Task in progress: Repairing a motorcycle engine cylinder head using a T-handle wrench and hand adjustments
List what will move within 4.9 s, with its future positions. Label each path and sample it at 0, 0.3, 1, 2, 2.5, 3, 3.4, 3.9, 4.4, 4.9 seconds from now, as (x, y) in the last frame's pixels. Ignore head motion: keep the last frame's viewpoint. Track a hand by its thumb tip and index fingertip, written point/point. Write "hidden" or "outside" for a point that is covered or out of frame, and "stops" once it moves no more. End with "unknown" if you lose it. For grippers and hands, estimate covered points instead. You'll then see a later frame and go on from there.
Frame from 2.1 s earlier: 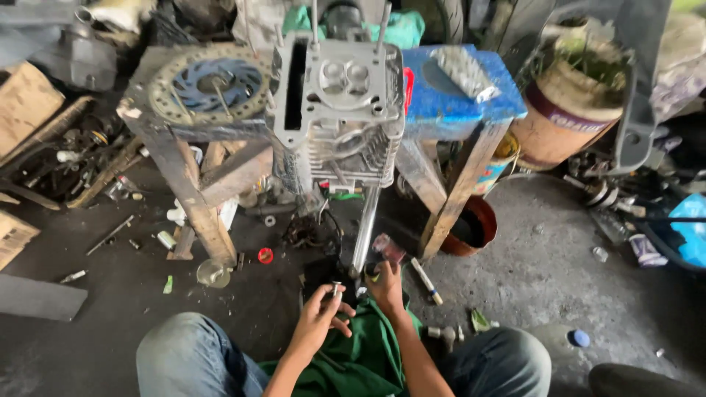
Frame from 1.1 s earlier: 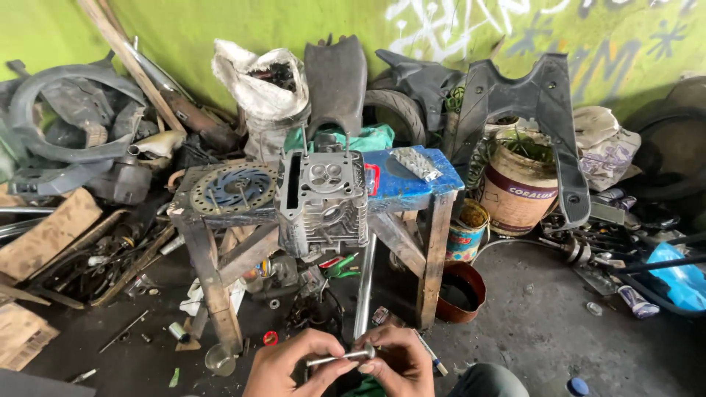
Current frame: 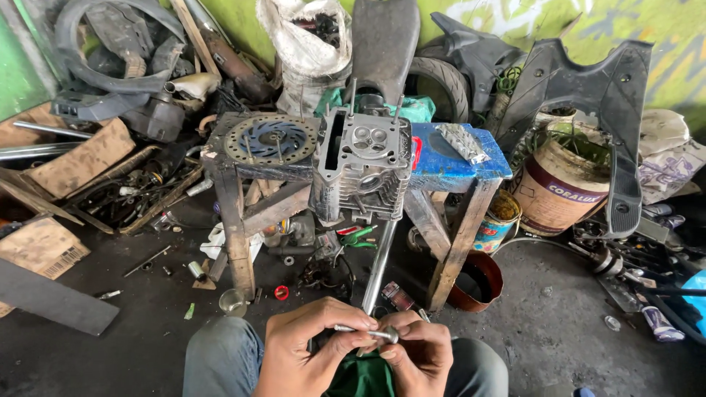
metal engine valve: (370, 332) (375, 326) (378, 316) (373, 320) (368, 315) (361, 312) (357, 300) (358, 279) stops
left hand: (367, 336)/(367, 328) (374, 328)/(373, 323) (375, 315)/(371, 308) (375, 320)/(365, 311) (366, 312)/(361, 305) (359, 310)/(352, 303) (356, 298)/(348, 291) (352, 274)/(352, 272) stops
right hand: (386, 349)/(407, 333) (390, 345)/(408, 328) (392, 340)/(414, 324) (395, 330)/(411, 329) (391, 334)/(408, 323) (373, 333)/(396, 319) (373, 316)/(390, 305) (370, 300)/(395, 288) (371, 296)/(385, 291) (372, 295)/(393, 282)

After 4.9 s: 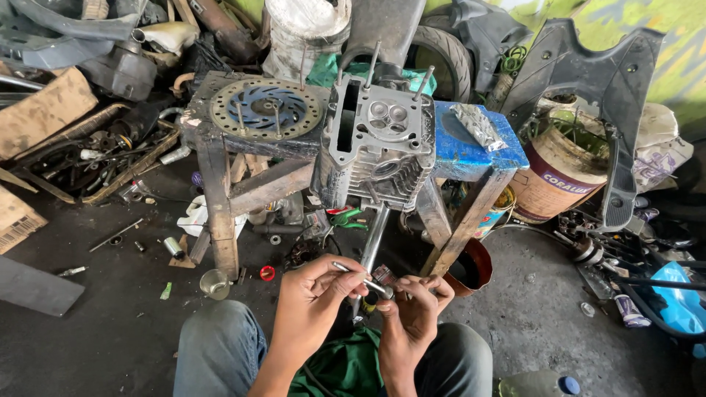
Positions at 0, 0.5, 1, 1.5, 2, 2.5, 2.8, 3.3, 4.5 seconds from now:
metal engine valve: (365, 280) (364, 283) (362, 283) (362, 285) (363, 287) (361, 286) (359, 285) (356, 284) (351, 284)
right hand: (378, 298)/(402, 284) (379, 300)/(395, 290) (403, 318)/(394, 291) (403, 320)/(392, 291) (408, 327)/(393, 286) (407, 327)/(394, 291) (408, 327)/(391, 299) (404, 329)/(391, 292) (402, 335)/(385, 293)

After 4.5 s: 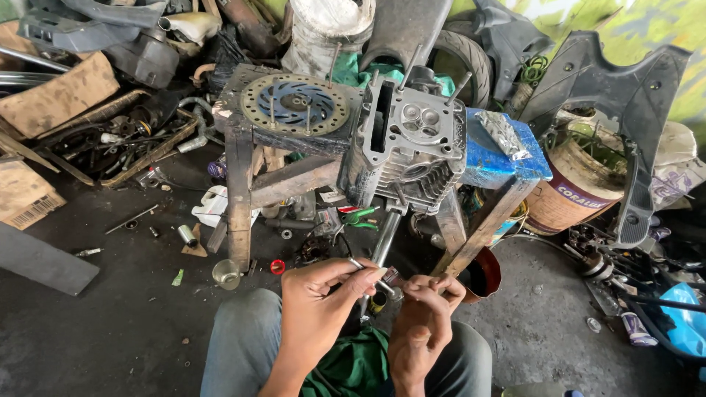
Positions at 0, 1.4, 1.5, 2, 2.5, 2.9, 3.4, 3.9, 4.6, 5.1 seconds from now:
metal engine valve: (377, 279) (381, 280) (381, 280) (377, 278) (372, 278) (375, 277) (363, 268) (341, 258) (566, 218) hidden
left hand: (375, 278)/(377, 271) (375, 279)/(378, 275) (374, 280)/(378, 276) (373, 279)/(376, 274) (369, 278)/(368, 274) (371, 278)/(368, 280) (358, 266)/(349, 277) (335, 255)/(328, 270) (432, 231)/(421, 228) (479, 173)/(466, 177)
right hand: (428, 332)/(408, 291) (428, 330)/(402, 291) (421, 331)/(401, 294) (427, 326)/(394, 298) (405, 299)/(409, 301) (439, 332)/(397, 297) (447, 301)/(397, 268) (440, 296)/(376, 284) (437, 210)/(461, 176) (448, 208)/(459, 166)

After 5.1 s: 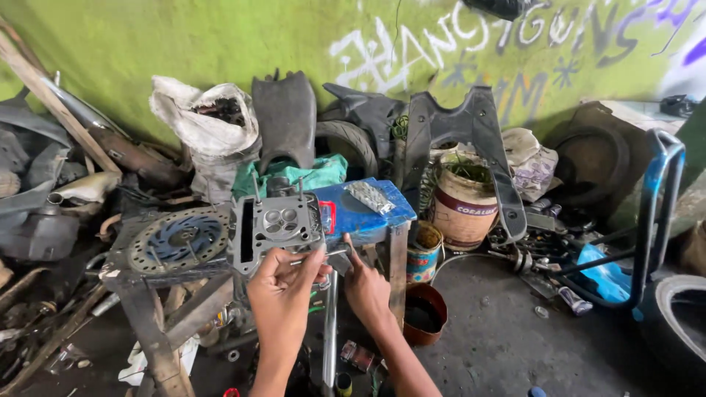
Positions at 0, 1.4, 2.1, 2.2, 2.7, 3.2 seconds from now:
metal engine valve: (320, 256) (242, 218) (258, 215) (259, 217) (249, 237) (249, 237)
left hand: (320, 258)/(314, 263) (306, 308)/(301, 296) (311, 280)/(289, 258) (313, 278)/(290, 257) (314, 310)/(299, 281) (294, 384)/(300, 366)
right hand: (353, 275)/(349, 237) (287, 204)/(290, 196) (284, 215)/(292, 209) (285, 215)/(293, 213) (283, 232)/(306, 188) (332, 242)/(333, 226)

